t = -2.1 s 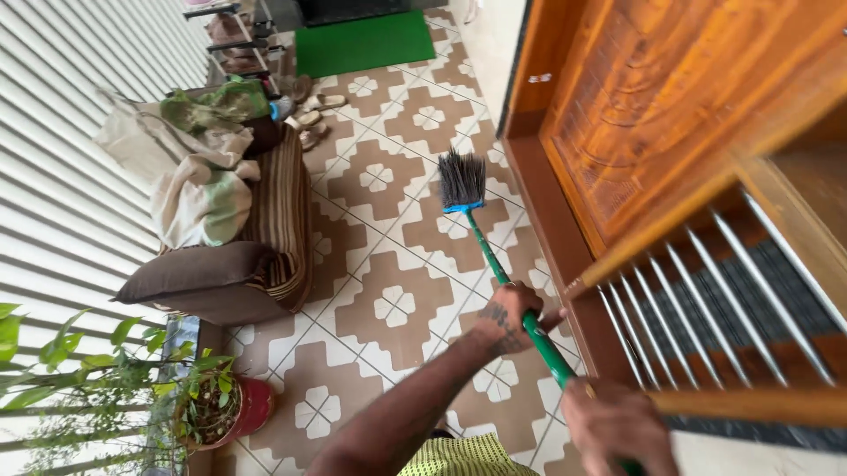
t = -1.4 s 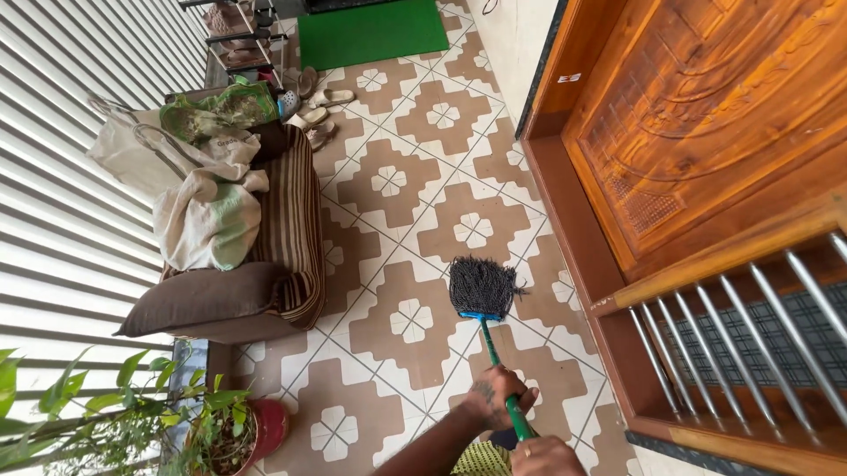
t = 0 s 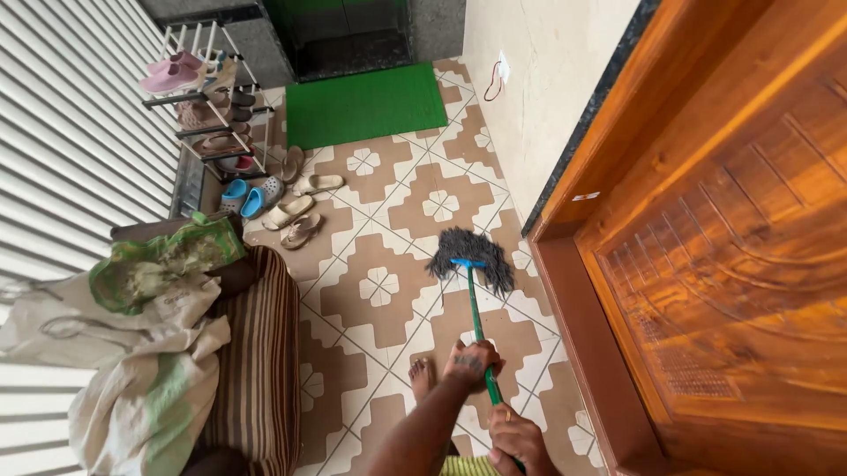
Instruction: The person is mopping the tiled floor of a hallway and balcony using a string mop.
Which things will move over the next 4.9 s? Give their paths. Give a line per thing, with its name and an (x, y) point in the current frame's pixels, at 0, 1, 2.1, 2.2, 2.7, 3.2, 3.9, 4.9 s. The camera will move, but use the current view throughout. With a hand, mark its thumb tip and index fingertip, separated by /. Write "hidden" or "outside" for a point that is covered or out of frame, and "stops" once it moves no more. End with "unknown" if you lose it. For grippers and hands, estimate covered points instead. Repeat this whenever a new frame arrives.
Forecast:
string mop with green handle: (472, 291) (319, 238) (444, 202) (421, 202) (287, 258) (414, 224) (445, 235) (296, 290)
left hand: (502, 368)/(492, 371) (390, 265)/(388, 275) (465, 250)/(458, 255) (445, 243)/(437, 250) (347, 273)/(346, 286) (469, 268)/(458, 274) (459, 280)/(457, 280) (377, 299)/(371, 309)
right hand: (493, 451)/(505, 453) (418, 267)/(411, 267) (403, 207)/(430, 219) (382, 208)/(408, 218) (332, 282)/(357, 274) (435, 273)/(447, 269) (411, 252)/(426, 267) (327, 293)/(349, 308)

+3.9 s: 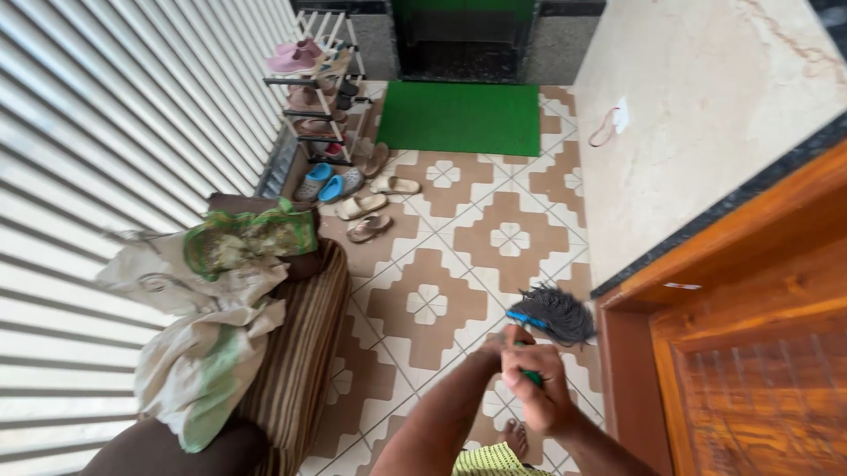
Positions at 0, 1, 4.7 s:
string mop with green handle: (536, 323) (369, 344) (448, 414)
left hand: (529, 358)/(526, 354) (441, 359)/(431, 365) (500, 473)/(494, 462)
right hand: (517, 376)/(526, 389) (418, 401)/(434, 416) unknown

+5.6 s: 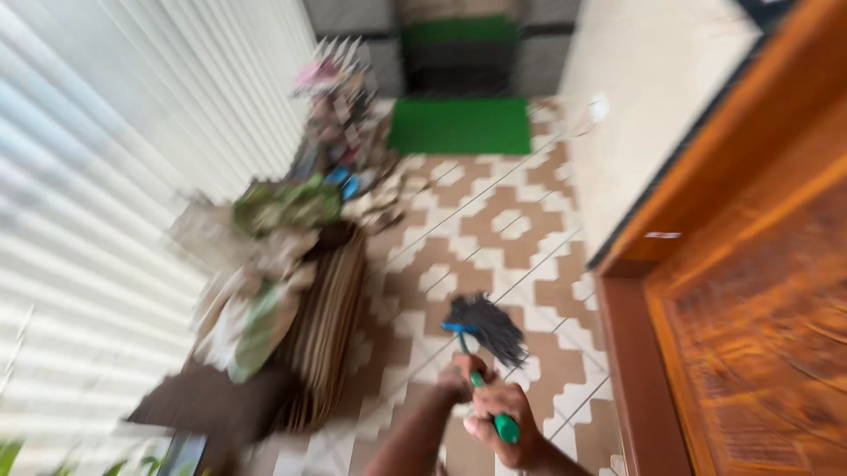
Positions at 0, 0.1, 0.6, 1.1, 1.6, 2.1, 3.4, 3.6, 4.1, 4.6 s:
string mop with green handle: (463, 341) (425, 348) (419, 379) (604, 386) (553, 394) (355, 428) (567, 467) (483, 461) outside outside
left hand: (499, 380)/(484, 385) (470, 380)/(455, 390) (480, 400)/(466, 408) (637, 442)/(616, 440) (591, 458)/(569, 453) (427, 447)/(413, 453) outside outside outside outside
right hand: (473, 421)/(494, 423) (454, 438)/(474, 434) (487, 460)/(500, 455) outside/(634, 466) outside outside outside outside outside outside

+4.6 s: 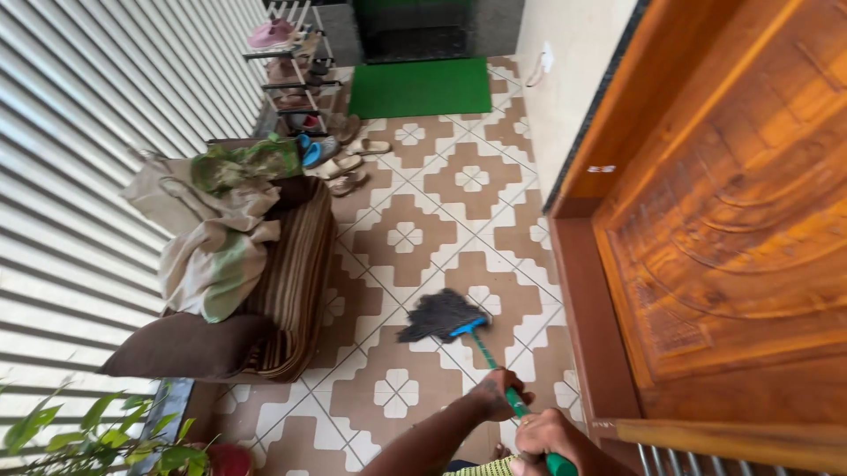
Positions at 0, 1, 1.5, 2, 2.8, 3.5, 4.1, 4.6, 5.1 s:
string mop with green handle: (478, 341) (283, 394) (289, 392) (511, 409) (384, 461) outside (244, 439) (128, 473) (176, 472)
left hand: (530, 399)/(515, 401) (341, 426)/(330, 437) (356, 437)/(339, 447) outside outside outside (346, 452)/(338, 464) (267, 425)/(267, 434) (292, 437)/(291, 449)
right hand: (516, 460)/(541, 454) outside outside outside outside outside unknown

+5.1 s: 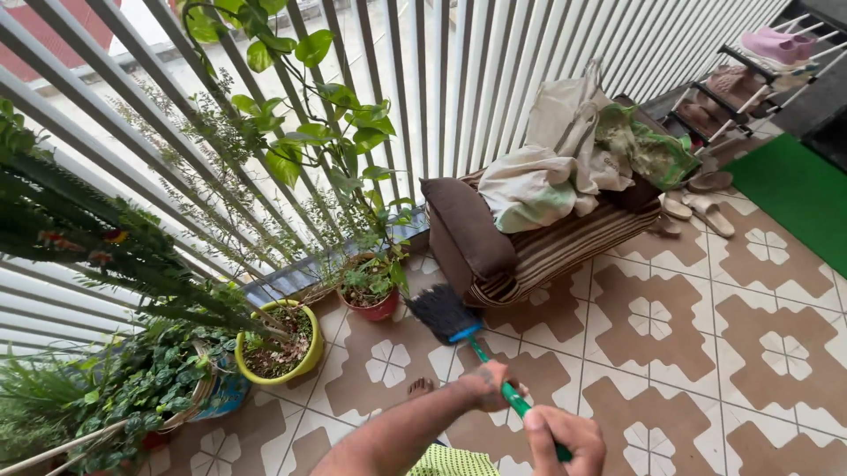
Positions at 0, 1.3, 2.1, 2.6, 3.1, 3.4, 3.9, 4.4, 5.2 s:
string mop with green handle: (474, 345) (452, 342) (434, 291) (466, 341) (430, 277) (480, 319) (579, 424) (439, 364) (405, 418)
left hand: (521, 389)/(505, 393) (518, 379)/(501, 388) (492, 335)/(483, 340) (519, 392)/(500, 391) (469, 324)/(457, 331) (527, 378)/(516, 379) outside (484, 419)/(471, 418) outside/(442, 467)
right hand: (536, 415)/(533, 422) (543, 355)/(553, 389) (513, 346)/(527, 370) (523, 336)/(529, 366) (478, 366)/(493, 377) (583, 402)/(586, 422) outside outside outside

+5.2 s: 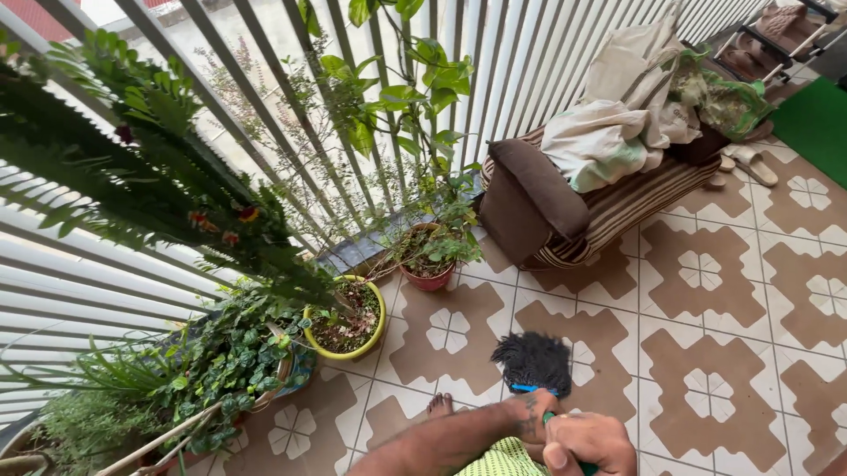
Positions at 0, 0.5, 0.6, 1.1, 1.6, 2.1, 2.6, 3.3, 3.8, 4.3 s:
string mop with green handle: (533, 383) (414, 346) (415, 343) (465, 398) (417, 335) (466, 403) (431, 347) (612, 402) outside (597, 447)
left hand: (563, 442)/(551, 433) (485, 370)/(470, 384) (482, 365)/(468, 379) (537, 413)/(519, 426) (480, 360)/(466, 373) (531, 435)/(514, 439) (486, 367)/(471, 385) outside/(615, 475) outside outside
right hand: (544, 446)/(567, 454) outside/(537, 468) (522, 475)/(533, 463) (560, 430)/(580, 455) (517, 443)/(538, 451) (556, 443)/(579, 467) outside/(534, 471) outside outside outside

